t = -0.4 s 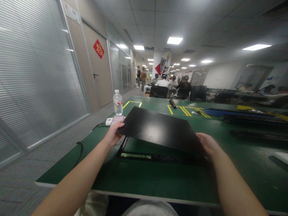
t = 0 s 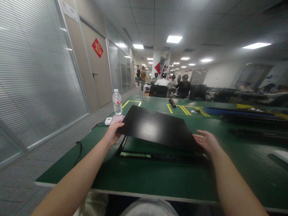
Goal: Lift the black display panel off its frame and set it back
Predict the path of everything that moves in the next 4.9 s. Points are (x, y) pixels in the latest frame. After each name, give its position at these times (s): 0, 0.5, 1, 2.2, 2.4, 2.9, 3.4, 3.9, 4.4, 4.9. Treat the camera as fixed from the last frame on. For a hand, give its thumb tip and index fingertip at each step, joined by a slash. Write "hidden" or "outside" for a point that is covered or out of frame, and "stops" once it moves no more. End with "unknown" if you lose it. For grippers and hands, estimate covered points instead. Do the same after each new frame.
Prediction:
black display panel: (156, 128) (156, 131) (157, 132) (159, 134) stops
left hand: (125, 125)/(127, 119) (125, 129)/(126, 124) (128, 129)/(126, 126) (132, 133)/(130, 129) (133, 133)/(130, 129) (133, 135)/(134, 127) (134, 132)/(133, 127) (133, 131)/(132, 126) stops
right hand: (198, 133)/(196, 131) (197, 133)/(196, 132) (196, 133)/(196, 133) (196, 134)/(197, 135) (196, 135)/(196, 136) stops

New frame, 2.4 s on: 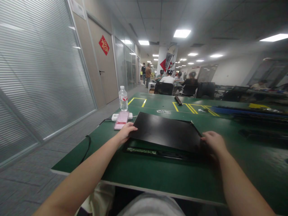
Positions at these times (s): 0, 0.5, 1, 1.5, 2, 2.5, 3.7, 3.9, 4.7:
left hand: (138, 130)/(135, 126) (138, 131)/(139, 123) (139, 128)/(139, 123) (138, 127)/(137, 123) (138, 127)/(136, 122) (138, 128)/(136, 124) (133, 131)/(136, 132) (134, 131)/(136, 132) (131, 130)/(136, 129)

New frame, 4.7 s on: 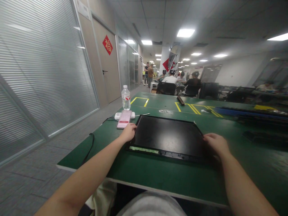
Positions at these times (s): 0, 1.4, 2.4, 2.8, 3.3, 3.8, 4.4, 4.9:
left hand: (134, 129)/(139, 129) (133, 130)/(140, 130) (133, 131)/(139, 126) (133, 131)/(139, 124) (135, 129)/(135, 121) (135, 127)/(134, 122) (138, 126)/(135, 120) (140, 127)/(140, 123)

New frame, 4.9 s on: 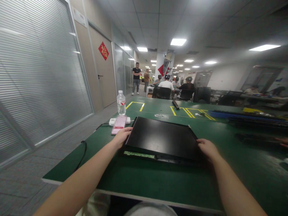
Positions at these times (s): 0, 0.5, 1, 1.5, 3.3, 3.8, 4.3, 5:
right hand: (200, 145)/(196, 142) (200, 145)/(196, 142) (200, 145)/(196, 142) (200, 145)/(196, 142) (198, 139)/(198, 138) unknown

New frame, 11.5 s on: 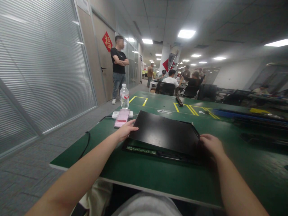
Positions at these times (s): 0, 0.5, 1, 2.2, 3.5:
left hand: (139, 130)/(140, 120) (140, 130)/(139, 122) (139, 128)/(139, 123) (139, 132)/(136, 130) (136, 148)/(144, 135)
right hand: (202, 138)/(200, 138) (202, 138)/(200, 138) (201, 138)/(199, 138) (201, 138)/(199, 138) (195, 140)/(192, 137)

